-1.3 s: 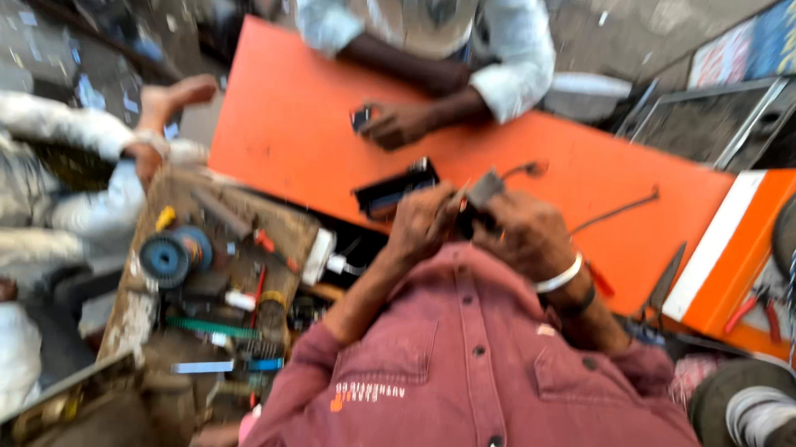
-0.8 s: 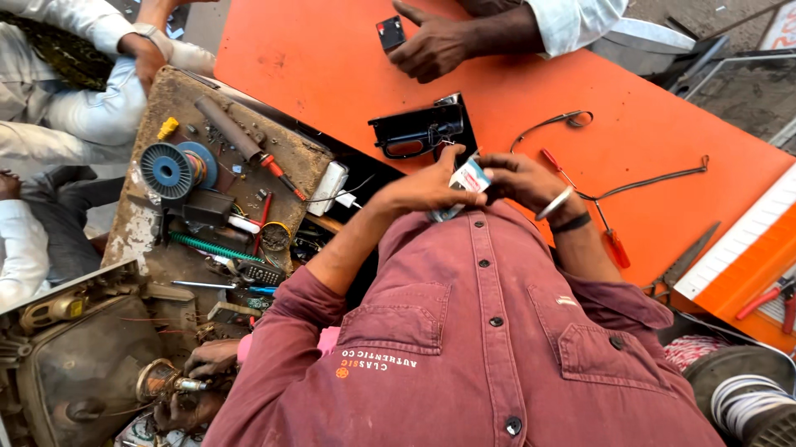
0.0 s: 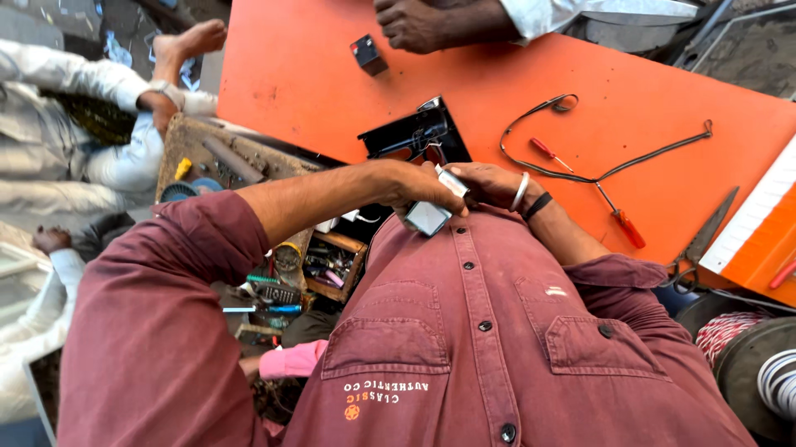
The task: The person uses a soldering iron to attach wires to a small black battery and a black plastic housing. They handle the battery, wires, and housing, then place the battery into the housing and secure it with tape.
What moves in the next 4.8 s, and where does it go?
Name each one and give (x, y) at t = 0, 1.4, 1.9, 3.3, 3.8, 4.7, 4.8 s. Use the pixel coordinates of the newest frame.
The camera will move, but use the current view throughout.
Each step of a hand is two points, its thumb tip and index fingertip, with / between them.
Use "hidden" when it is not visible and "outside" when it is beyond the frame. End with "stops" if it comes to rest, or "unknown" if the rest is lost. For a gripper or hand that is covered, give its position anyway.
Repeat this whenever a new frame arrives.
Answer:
small black battery: hidden (469, 187) (456, 224) (472, 190) (513, 156) (502, 113) (498, 117)
small black battery: (368, 55) (368, 55) (368, 55) (368, 55) (384, 37) (395, 49) (394, 60)
white and blue battery carton: (435, 204) (351, 101) stops
left hand: (462, 218)/(436, 185) (422, 150)/(444, 124) (462, 288)/(418, 231) (376, 65)/(327, 35) (398, 45)/(371, 34) (407, 60)/(379, 40) (406, 67)/(375, 45)
right hand: (456, 170)/(439, 181) (450, 221)/(449, 159) (497, 205)/(420, 152) (500, 149)/(448, 148) (554, 117)/(498, 118) (542, 66)/(480, 66) (536, 71)/(478, 72)

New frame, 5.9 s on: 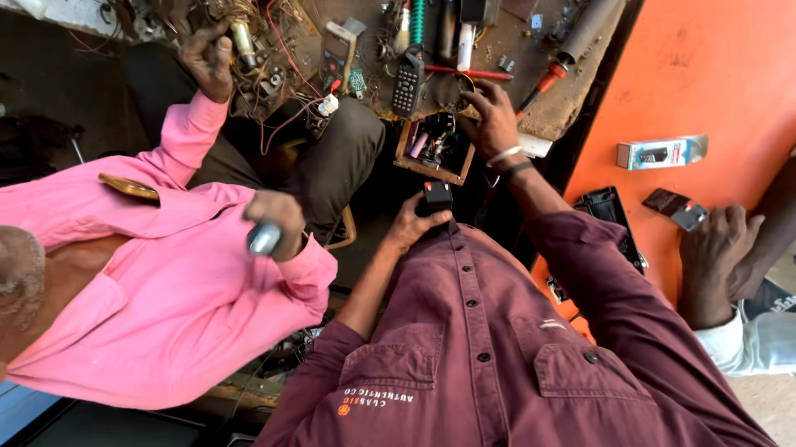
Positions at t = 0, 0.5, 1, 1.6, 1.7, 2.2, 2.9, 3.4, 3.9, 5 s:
small black battery: (435, 197) (436, 203) (440, 201) (441, 206) (450, 203) (614, 235) (618, 269) (621, 268) (631, 272) (640, 304)
left hand: (449, 218)/(444, 198) (448, 222)/(443, 202) (452, 219)/(446, 199) (454, 225)/(447, 203) (463, 220)/(455, 198) (612, 252)/(622, 211) (613, 279)/(628, 242) (613, 282)/(628, 243) (625, 286)/(642, 247) (623, 302)/(655, 276)
right hand: (457, 116)/(463, 93) (439, 105)/(442, 81) (448, 98)/(441, 85) (462, 110)/(465, 89) (489, 121)/(489, 98) (618, 285)/(642, 244) (623, 318)/(640, 271) (639, 319)/(662, 273) (644, 325)/(674, 276) (638, 343)/(680, 318)

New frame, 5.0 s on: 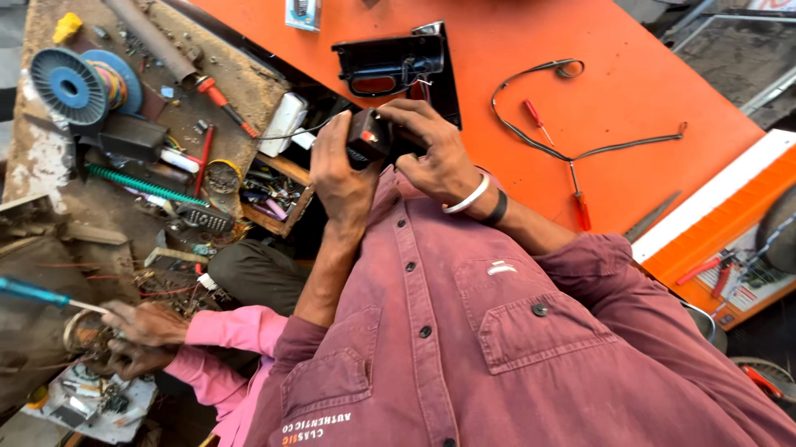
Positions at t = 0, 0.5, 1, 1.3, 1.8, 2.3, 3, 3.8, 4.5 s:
small black battery: (368, 135) (376, 122) (480, 50) (493, 51) hidden hidden hidden hidden hidden
left hand: (380, 140)/(345, 110) (386, 138)/(346, 99) (346, 196)/(327, 181) (342, 229)/(328, 223) (421, 287)/(403, 275) (399, 416)/(391, 410) (238, 436)/(237, 432) (135, 358)/(140, 354) outside
right hand: (407, 154)/(383, 109) (377, 167)/(383, 97) (454, 40)/(473, 13) (397, 63)/(407, 38) (416, 160)/(424, 144) (431, 350)/(435, 339) (369, 366)/(376, 354) (289, 335)/(299, 323) (347, 408)/(357, 401)

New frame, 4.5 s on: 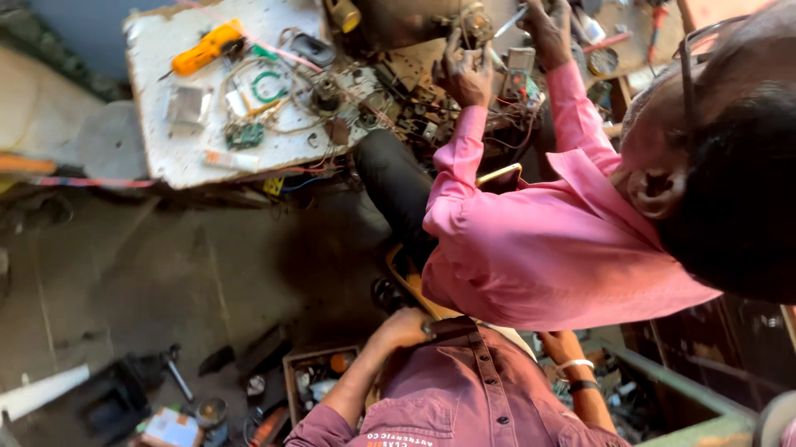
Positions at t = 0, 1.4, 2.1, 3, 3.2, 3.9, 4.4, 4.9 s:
small coil of solder wire: (429, 328) (733, 153) outside outside outside outside outside outside
left hand: (427, 334)/(424, 329) (753, 164)/(750, 149) outside outside outside outside outside outside
right hand: (533, 323)/(534, 327) (745, 169)/(729, 162) outside outside outside outside outside outside

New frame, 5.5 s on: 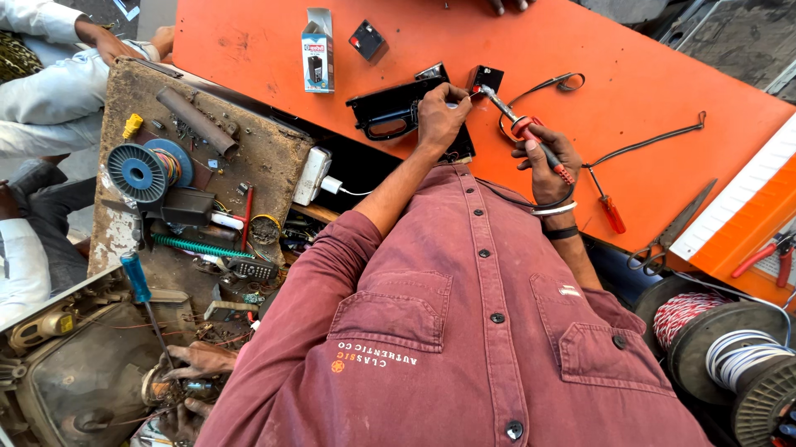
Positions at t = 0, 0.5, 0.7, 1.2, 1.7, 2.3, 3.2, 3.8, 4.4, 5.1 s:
left hand: (468, 99)/(465, 98) (467, 100)/(463, 101) (470, 100)/(466, 102) (475, 97)/(467, 102) (479, 99)/(469, 101) (476, 98)/(467, 102) (450, 95)/(452, 93) (458, 97)/(446, 90) (463, 96)/(450, 83) (462, 90)/(455, 72)
right hand: (531, 141)/(532, 128) (528, 142)/(529, 130) (525, 144)/(526, 133) (522, 146)/(523, 134) (522, 146)/(524, 134) (522, 146)/(523, 135) (523, 146)/(525, 134) (520, 152)/(524, 136) (519, 153)/(522, 137) (529, 152)/(533, 137)

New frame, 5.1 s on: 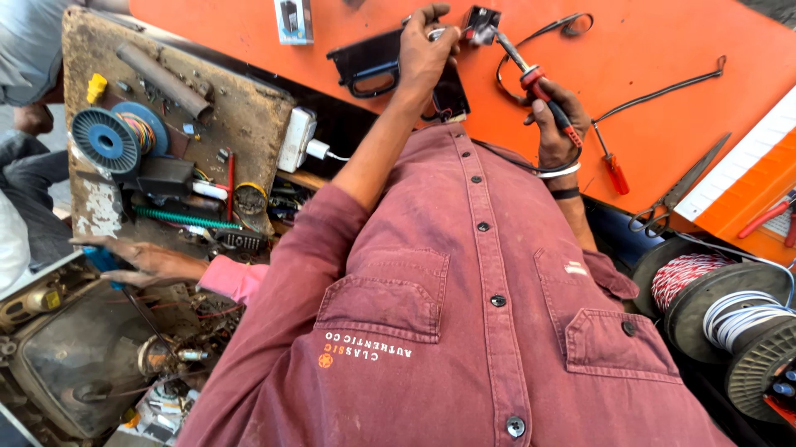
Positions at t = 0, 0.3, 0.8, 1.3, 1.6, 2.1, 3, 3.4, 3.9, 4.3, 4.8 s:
red-handled soldering iron: (535, 83) (555, 61) (563, 49) (567, 50) (566, 54) (568, 48) (544, 57) stops
small coil of solder wire: (437, 34) (474, 181) hidden hidden hidden (444, 18) (450, 14) stops
left hand: (461, 26)/(452, 2) (486, 198)/(506, 148) (429, 399)/(439, 396) (408, 395)/(439, 396) outside/(543, 409) (467, 9)/(461, 7) (474, 8)/(467, 9) (475, 9)/(467, 11) (473, 6)/(466, 10) (475, 6)/(467, 9) (482, 6)/(471, 9)
right hand: (538, 101)/(543, 83) (556, 82)/(563, 61) (564, 74)/(573, 53) (568, 71)/(577, 51) (565, 76)/(575, 54) (565, 70)/(575, 49) (539, 77)/(548, 57) (537, 79)/(546, 60) stops

